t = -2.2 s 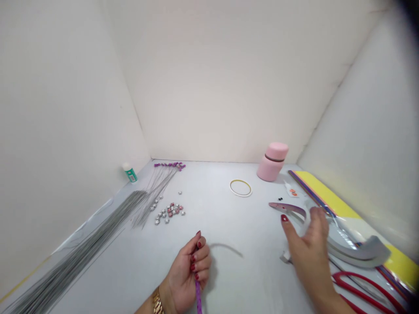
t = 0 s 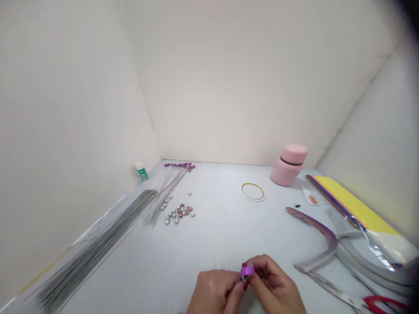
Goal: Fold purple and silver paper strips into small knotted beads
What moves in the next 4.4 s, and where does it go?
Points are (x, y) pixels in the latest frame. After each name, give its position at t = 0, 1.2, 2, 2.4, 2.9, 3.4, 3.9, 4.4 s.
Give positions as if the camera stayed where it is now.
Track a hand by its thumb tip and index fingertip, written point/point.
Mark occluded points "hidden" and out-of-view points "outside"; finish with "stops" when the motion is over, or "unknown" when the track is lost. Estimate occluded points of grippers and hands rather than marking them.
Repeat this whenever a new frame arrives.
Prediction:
purple and silver paper strip: (247, 272) (240, 272) (240, 271) (240, 263) (242, 270) (246, 272) (239, 264) (242, 266)
left hand: (244, 281)/(247, 309) (236, 270)/(238, 299) (230, 266)/(233, 269) (231, 261)/(232, 254) (245, 278)/(250, 275) (254, 297)/(249, 266) (229, 261)/(233, 261) (242, 274)/(244, 265)

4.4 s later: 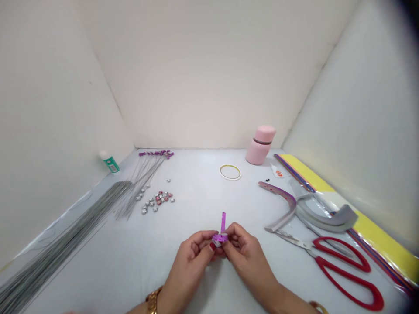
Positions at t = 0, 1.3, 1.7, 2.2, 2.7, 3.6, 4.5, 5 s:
purple and silver paper strip: (221, 237) (212, 249) (218, 243) (217, 243) (212, 240) (218, 237) (218, 240) (222, 251)
left hand: (220, 244)/(223, 236) (209, 237)/(208, 227) (212, 243)/(216, 234) (215, 238)/(212, 251) (205, 228)/(209, 242) (209, 231)/(208, 232) (215, 241)/(214, 245) (217, 248)/(220, 254)
right hand: (219, 238)/(225, 244) (214, 257)/(212, 238) (219, 245)/(217, 250) (216, 241)/(216, 243) (223, 248)/(210, 250) (229, 228)/(222, 237) (213, 242)/(226, 249) (223, 234)/(224, 244)

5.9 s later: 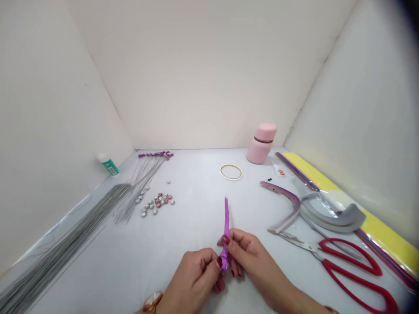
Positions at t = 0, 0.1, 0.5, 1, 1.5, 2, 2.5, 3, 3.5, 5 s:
purple and silver paper strip: (226, 244) (226, 241) (232, 236) (226, 238) (228, 235) (227, 237) (228, 236) (228, 237) (222, 234) (224, 237)
left hand: (220, 260)/(225, 284) (222, 261)/(226, 283) (221, 264)/(225, 284) (219, 261)/(227, 266) (223, 253)/(225, 257) (221, 254)/(223, 259) (214, 259)/(223, 262) (225, 258)/(227, 265) (221, 252)/(221, 258) (220, 255)/(225, 264)
right hand: (224, 235)/(225, 252) (221, 239)/(227, 260) (227, 233)/(227, 249) (222, 238)/(227, 257) (224, 239)/(229, 258) (221, 244)/(230, 264) (222, 245)/(229, 267) (223, 243)/(231, 266) (224, 240)/(227, 260) (224, 242)/(226, 256)

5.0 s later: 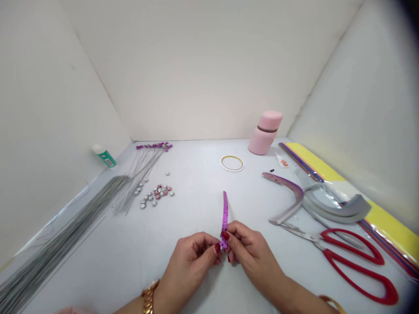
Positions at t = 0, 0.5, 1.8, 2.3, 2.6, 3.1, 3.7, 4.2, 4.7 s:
purple and silver paper strip: (225, 229) (225, 226) (209, 225) (213, 238) (208, 235) (213, 238) (216, 245) (214, 241) (215, 241)
left hand: (220, 247)/(225, 255) (225, 245)/(227, 253) (206, 234)/(207, 226) (213, 246)/(218, 246) (205, 239)/(214, 223) (211, 231)/(209, 247) (216, 241)/(216, 246) (220, 246)/(221, 237) (214, 242)/(220, 240)
right hand: (225, 234)/(226, 247) (226, 236)/(226, 248) (221, 238)/(222, 251) (219, 240)/(219, 248) (220, 247)/(223, 257) (221, 243)/(222, 251) (220, 246)/(223, 262) (219, 241)/(222, 254) (219, 243)/(222, 256)

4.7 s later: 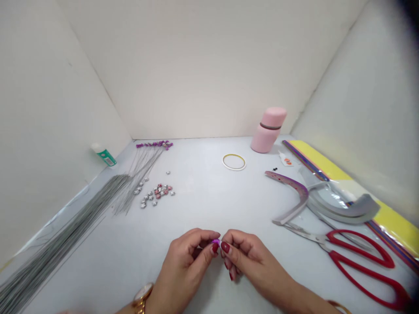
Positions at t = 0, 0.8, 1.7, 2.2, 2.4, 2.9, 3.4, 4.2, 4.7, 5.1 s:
purple and silver paper strip: (217, 243) (216, 243) (215, 242) (209, 246) (208, 245) (215, 234) (209, 233) (203, 233) stops
left hand: (216, 244)/(222, 241) (220, 237)/(215, 249) (215, 241)/(213, 248) (213, 244)/(215, 254) (216, 243)/(214, 252) (203, 231)/(207, 234) (224, 242)/(228, 244) (216, 238)/(214, 252) (219, 244)/(218, 257) (220, 242)/(219, 257)
right hand: (221, 245)/(224, 259) (224, 250)/(230, 266) (223, 249)/(228, 265) (223, 252)/(229, 268) (221, 251)/(229, 268) (229, 230)/(232, 244) (225, 235)/(226, 251) (222, 251)/(219, 259) (223, 250)/(222, 257) (221, 243)/(224, 257)

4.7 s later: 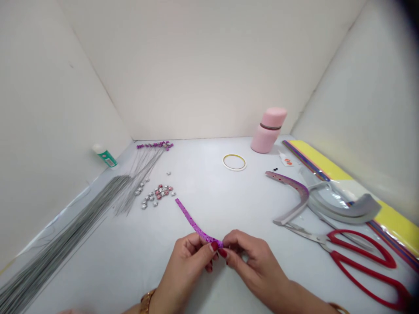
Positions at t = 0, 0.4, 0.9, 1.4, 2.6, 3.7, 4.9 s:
purple and silver paper strip: (204, 235) (203, 233) (204, 230) (218, 225) (216, 246) (221, 289) (220, 291)
left hand: (220, 244)/(218, 257) (220, 243)/(220, 257) (219, 241)/(212, 251) (215, 246)/(221, 246) (216, 238)/(216, 239) (217, 240)/(217, 240) (210, 246)/(218, 247)
right hand: (224, 250)/(223, 258) (222, 243)/(224, 257) (223, 244)/(221, 255) (225, 248)/(222, 258) (218, 248)/(218, 256) stops

